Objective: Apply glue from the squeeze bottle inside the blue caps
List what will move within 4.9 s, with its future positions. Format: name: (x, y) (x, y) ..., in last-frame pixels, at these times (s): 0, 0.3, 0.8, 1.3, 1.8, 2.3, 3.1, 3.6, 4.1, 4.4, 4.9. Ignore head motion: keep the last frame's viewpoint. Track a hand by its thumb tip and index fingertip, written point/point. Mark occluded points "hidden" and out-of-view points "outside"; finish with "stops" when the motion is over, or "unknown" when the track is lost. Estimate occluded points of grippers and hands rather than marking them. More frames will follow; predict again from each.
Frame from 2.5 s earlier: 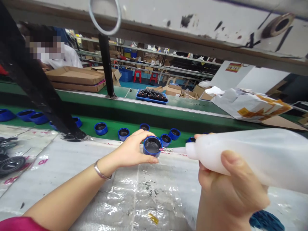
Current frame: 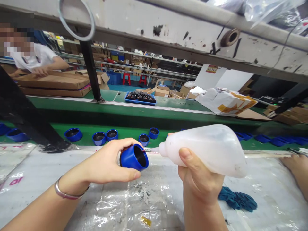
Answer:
white squeeze bottle: (205, 149) (206, 149) (206, 150) (207, 149) (209, 149) (213, 150) (200, 149) (201, 146) (202, 148) (203, 148) (216, 147)
blue cap: (134, 158) (133, 157) (133, 156) (132, 155) (132, 155) (134, 154) (144, 161) (148, 166) (147, 164) (146, 163) (144, 161)
left hand: (140, 175)/(143, 154) (138, 173)/(144, 152) (135, 173)/(142, 150) (134, 170)/(142, 146) (134, 168)/(143, 145) (136, 165)/(145, 143) (144, 176)/(154, 146) (150, 188)/(156, 155) (152, 188)/(148, 156) (153, 186)/(147, 156) (150, 183)/(144, 153)
right hand: (177, 150)/(179, 148) (179, 150)/(181, 150) (178, 150)/(182, 151) (182, 149)/(185, 150) (186, 150)/(186, 153) (187, 151)/(189, 149) (177, 152)/(178, 147) (177, 147)/(183, 145) (174, 148)/(179, 146) (174, 148)/(184, 147) (187, 142)/(193, 144)

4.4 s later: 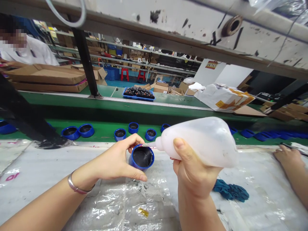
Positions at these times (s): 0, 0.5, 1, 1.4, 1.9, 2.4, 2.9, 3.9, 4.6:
white squeeze bottle: (200, 142) (212, 141) (214, 141) (206, 142) (219, 146) (208, 141) (212, 141) (198, 138) (196, 140)
blue cap: (142, 157) (140, 155) (135, 152) (133, 150) (118, 128) (94, 123) (91, 125) stops
blue cap: (133, 128) (133, 128) (133, 128) (133, 128) (133, 128) (133, 128) (118, 126) (130, 151) (129, 153)
left hand: (149, 180)/(144, 150) (147, 177)/(141, 148) (144, 170)/(138, 144) (142, 165)/(139, 143) (129, 137)/(121, 119) (101, 126)/(93, 119) (125, 131)/(119, 122) (138, 170)/(140, 156) (136, 172)/(139, 157)
right hand: (170, 142)/(181, 142) (184, 136)/(190, 138) (187, 137)/(192, 138) (176, 140)/(188, 140) (187, 145)/(199, 139) (185, 141)/(193, 129) (191, 140)/(190, 135) (176, 137)/(179, 135) (172, 144)/(173, 141)

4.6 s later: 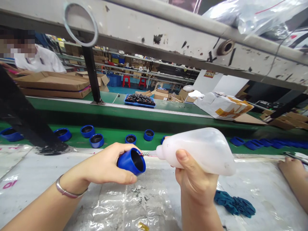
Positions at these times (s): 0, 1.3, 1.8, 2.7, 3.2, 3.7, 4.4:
blue cap: (131, 162) (130, 163) (131, 163) (142, 168) (145, 173) (147, 171) (146, 168)
left hand: (137, 182)/(141, 166) (131, 182)/(140, 160) (133, 180)/(142, 157) (145, 189)/(155, 156) (148, 199)/(158, 162) (149, 198)/(154, 162) (152, 196)/(147, 162)
right hand: (173, 154)/(175, 151) (178, 153)/(182, 151) (178, 154)/(180, 151) (175, 153)/(175, 150) (176, 150)/(175, 159) (180, 146)/(184, 149) (179, 144)/(189, 151)

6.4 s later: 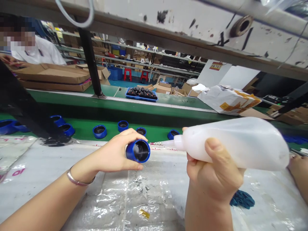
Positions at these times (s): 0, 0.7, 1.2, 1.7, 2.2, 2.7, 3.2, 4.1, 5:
white squeeze bottle: (233, 143) (219, 141) (227, 142) (223, 141) (204, 141) (208, 143) (211, 143) stops
blue cap: (138, 151) (110, 131) (106, 131) (97, 132) stops
blue cap: (123, 126) (123, 126) (113, 125) (124, 137) (134, 154) stops
left hand: (145, 168)/(148, 145) (117, 136)/(111, 125) (120, 126)/(116, 121) (138, 145)/(136, 132) (144, 172)/(145, 152) (142, 171)/(144, 152) (142, 177)/(144, 153) (142, 176)/(145, 152) (140, 170)/(145, 146)
right hand: (206, 135)/(215, 134) (199, 137)/(200, 131) (205, 139)/(208, 134) (200, 136)/(205, 133) (181, 138)/(184, 144) (181, 140)/(187, 138) (181, 141)/(192, 136) (183, 143)/(189, 140) (183, 143)/(191, 142)

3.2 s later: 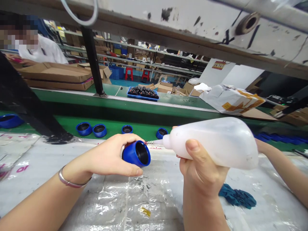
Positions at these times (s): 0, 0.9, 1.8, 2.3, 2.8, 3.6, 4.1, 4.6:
white squeeze bottle: (214, 142) (214, 143) (214, 142) (217, 143) (216, 144) (205, 144) (211, 141) (212, 141)
blue cap: (137, 154) (137, 154) (136, 152) (137, 150) (142, 147) (150, 160) (151, 161) (151, 158)
left hand: (143, 175)/(146, 152) (143, 175)/(146, 151) (142, 169)/(146, 144) (143, 166)/(148, 140) (144, 163)/(150, 137) (152, 177)/(162, 149) (153, 184)/(159, 150) (157, 184)/(152, 152)
right hand: (183, 139)/(195, 135) (185, 141)/(191, 139) (185, 142)/(193, 141) (189, 144)/(190, 141) (187, 147)/(190, 145) (180, 146)/(185, 143) (184, 140)/(189, 139) (186, 136)/(192, 149)

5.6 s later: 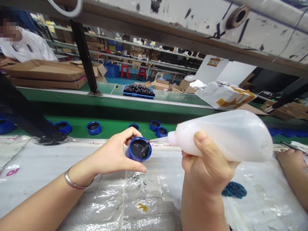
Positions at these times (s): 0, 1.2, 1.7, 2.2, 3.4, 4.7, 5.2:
white squeeze bottle: (223, 135) (214, 136) (218, 136) (219, 132) (228, 130) (231, 130) (197, 131)
blue cap: (140, 150) (138, 148) (138, 147) (138, 142) (89, 123) stops
blue cap: (155, 125) (155, 125) (155, 125) (155, 125) (155, 125) (134, 141) (134, 149)
left hand: (149, 170)/(141, 142) (147, 166)/(143, 142) (144, 166)/(144, 140) (140, 153)/(145, 133) (121, 130)/(118, 118) (139, 152)/(139, 136) (139, 166)/(143, 151)
right hand: (196, 131)/(213, 127) (186, 131)/(191, 132) (193, 130)/(201, 127) (212, 128)/(200, 131) (216, 127)/(206, 128) (218, 124)/(210, 118) (181, 129)/(182, 130)

